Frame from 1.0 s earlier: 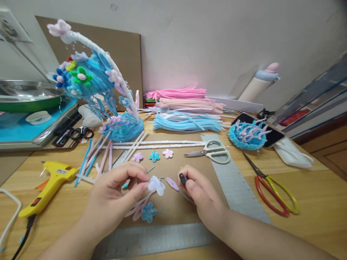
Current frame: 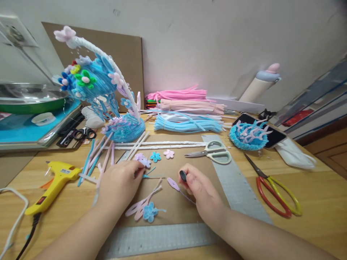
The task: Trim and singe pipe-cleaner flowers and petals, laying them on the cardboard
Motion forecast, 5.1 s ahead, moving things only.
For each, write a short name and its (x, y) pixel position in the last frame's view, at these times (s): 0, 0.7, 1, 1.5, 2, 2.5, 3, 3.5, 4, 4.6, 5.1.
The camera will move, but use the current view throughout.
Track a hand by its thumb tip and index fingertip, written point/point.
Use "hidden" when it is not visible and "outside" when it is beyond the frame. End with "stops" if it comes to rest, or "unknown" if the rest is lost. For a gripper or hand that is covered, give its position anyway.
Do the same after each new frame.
red and black lighter: (183, 176) (181, 176) (180, 176) (181, 176) (178, 211) (195, 173) (198, 169) (194, 165) (190, 168) (183, 175) (182, 173)
light blue pipe-cleaner flower: (150, 212) (150, 212) (150, 212) (153, 211) (158, 201) (162, 187) (165, 181) (166, 183) (165, 192) (159, 188) (160, 189)
left hand: (141, 167)/(142, 170) (139, 181)/(140, 183) (144, 192)/(143, 196) (142, 216)/(157, 212) (154, 207)/(159, 206) (156, 185)/(157, 182) (158, 185)/(154, 199) (153, 187)/(159, 190) (154, 190)/(161, 195) (143, 184)/(152, 187) (143, 184)/(154, 188)
right hand: (185, 171)/(184, 187) (182, 171)/(182, 188) (182, 171)/(182, 186) (183, 173)/(181, 187) (166, 212)/(168, 214) (177, 173)/(181, 174) (179, 170)/(185, 170) (179, 169)/(185, 168) (177, 170)/(181, 171) (175, 177)/(183, 179) (175, 176)/(181, 178)

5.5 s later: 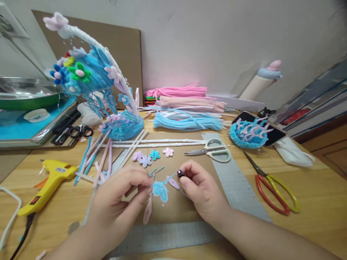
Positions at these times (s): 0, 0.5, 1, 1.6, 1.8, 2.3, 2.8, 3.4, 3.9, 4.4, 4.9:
red and black lighter: (181, 175) (180, 182) (181, 188) stops
light blue pipe-cleaner flower: (160, 191) (163, 193) (165, 195) (165, 196) (164, 198) (166, 197) (165, 196) (165, 197) (164, 196) (167, 201) (166, 201)
left hand: (143, 184)/(152, 188) (147, 186)/(155, 191) (146, 191)/(160, 195) (144, 194)/(160, 199) (144, 193)/(157, 198) (161, 189)/(158, 188) (161, 189)/(156, 189) (162, 189)/(156, 189) (162, 188)/(156, 189) (163, 193)/(158, 195) (162, 194)/(159, 194)
right hand: (174, 177)/(180, 178) (171, 186)/(177, 184) (172, 193)/(176, 189) (170, 196)/(175, 191) (173, 196)/(176, 190) (176, 197)/(181, 190) (176, 197)/(180, 191) (175, 197)/(180, 190) (176, 197)/(180, 191) stops

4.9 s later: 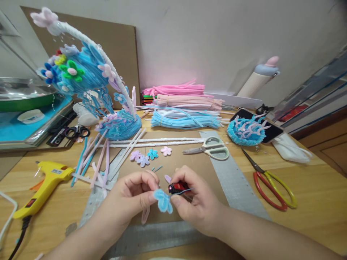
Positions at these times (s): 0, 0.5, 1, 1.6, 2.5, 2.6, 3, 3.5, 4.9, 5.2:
red and black lighter: (178, 188) (180, 171) (205, 155) (215, 152) (178, 182) (177, 183) (170, 204) (167, 204) (169, 181) (170, 185)
light blue pipe-cleaner flower: (163, 201) (154, 192) (173, 185) (182, 160) stops
blue pipe-cleaner petal: hidden hidden hidden (137, 180) (142, 178) (142, 177) (140, 184) (136, 185) (149, 178) (151, 175)
blue pipe-cleaner petal: hidden hidden hidden (127, 188) (133, 182) (132, 181) hidden hidden (138, 220) (138, 220)
lavender pipe-cleaner petal: (168, 178) (168, 178) (168, 178) (168, 178) (168, 178) (168, 181) (158, 202) (154, 235) stops
left hand: (159, 194)/(156, 193) (138, 189)/(146, 191) (165, 184)/(168, 190) (180, 177)/(178, 165) (136, 179)/(135, 181) (135, 180)/(135, 183) (130, 185)/(132, 191) (132, 188)/(129, 194) (145, 180)/(141, 182) (147, 180)/(143, 182)
right hand: (172, 198)/(176, 192) (175, 172)/(179, 175) (214, 143)/(202, 150) (220, 141)/(212, 146) (180, 186)/(175, 184) (180, 186)/(176, 184) (172, 207)/(170, 207) (170, 207)/(154, 204) (165, 182)/(167, 195) (161, 186)/(171, 197)

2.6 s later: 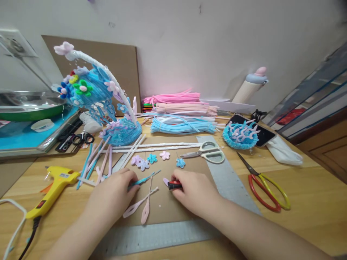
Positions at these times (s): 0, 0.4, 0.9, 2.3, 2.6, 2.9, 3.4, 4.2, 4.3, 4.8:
red and black lighter: (175, 186) (169, 206) (165, 205) (166, 182) (167, 186) (170, 184) (173, 179) (173, 186) stops
blue pipe-cleaner petal: (143, 181) (141, 187) (137, 188) (149, 180) (150, 177) (153, 181) (154, 184) (155, 185) (154, 184) (152, 182)
blue pipe-cleaner petal: (133, 184) hidden hidden (140, 219) stops
lavender pipe-cleaner petal: (166, 182) (156, 202) (154, 233) stops
left hand: (136, 182)/(136, 186) (132, 187)/(133, 193) (134, 190)/(130, 195) (145, 182)/(141, 184) (147, 181)/(143, 184) (149, 188)/(143, 187) (153, 190)/(147, 190) (153, 189)/(146, 191) (152, 189)/(145, 190) (147, 189)/(142, 188)
right hand: (177, 188)/(174, 187) (170, 208)/(168, 208) (168, 208)/(153, 205) (163, 183)/(165, 196) (159, 187)/(168, 197) (162, 186)/(170, 186) (167, 184)/(172, 184) (164, 190)/(171, 187) stops

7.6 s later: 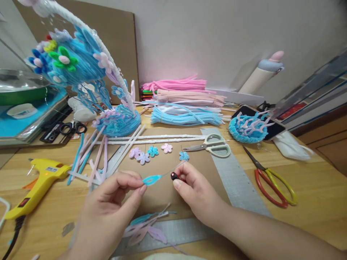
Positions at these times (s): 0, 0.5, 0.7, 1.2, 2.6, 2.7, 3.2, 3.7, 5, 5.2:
red and black lighter: (175, 177) (185, 166) (189, 174) (199, 170) (188, 173) (186, 169) (181, 169) (179, 169) (179, 172) (177, 174)
blue pipe-cleaner petal: (151, 180) (150, 179) (148, 177) (153, 173) stops
blue pipe-cleaner petal: (140, 220) (140, 220) (140, 220) (140, 220) (142, 182) (137, 174) (135, 169) (139, 171) (147, 175) (148, 176)
left hand: (143, 185)/(143, 188) (142, 185)/(140, 188) (139, 183)/(137, 185) (147, 176)/(149, 178) (137, 183)/(133, 185) (135, 174)/(128, 178) (132, 171)/(125, 172) (136, 174)/(128, 175) (148, 180)/(137, 181) (146, 181)/(137, 181)
right hand: (168, 183)/(176, 183) (180, 168)/(184, 173) (188, 163)/(187, 175) (203, 156)/(194, 169) (190, 158)/(183, 171) (184, 163)/(181, 171) (174, 172)/(182, 176) (174, 173)/(180, 176) (173, 175)/(179, 179) (171, 179)/(179, 181)

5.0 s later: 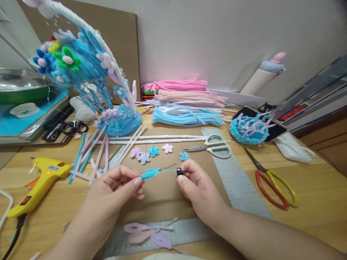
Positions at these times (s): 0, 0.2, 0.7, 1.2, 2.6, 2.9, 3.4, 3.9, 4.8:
red and black lighter: (180, 172) (178, 174) (176, 177) (176, 183) (178, 178) (176, 183) (176, 184) (178, 176) (185, 167)
blue pipe-cleaner petal: (148, 175) (149, 176) (152, 177) (156, 181) stops
left hand: (149, 180)/(138, 180) (147, 181)/(138, 181) (148, 179)/(141, 182) (154, 183)/(145, 185) (153, 189)/(150, 187) (154, 191)/(151, 189) (155, 191)/(150, 188) stops
right hand: (174, 175)/(180, 179) (172, 179)/(179, 181) (169, 180)/(177, 181) (166, 189)/(175, 188) (171, 181)/(178, 182) (166, 187)/(174, 187) (166, 190)/(175, 189) (171, 180)/(178, 182) (179, 169)/(182, 173)

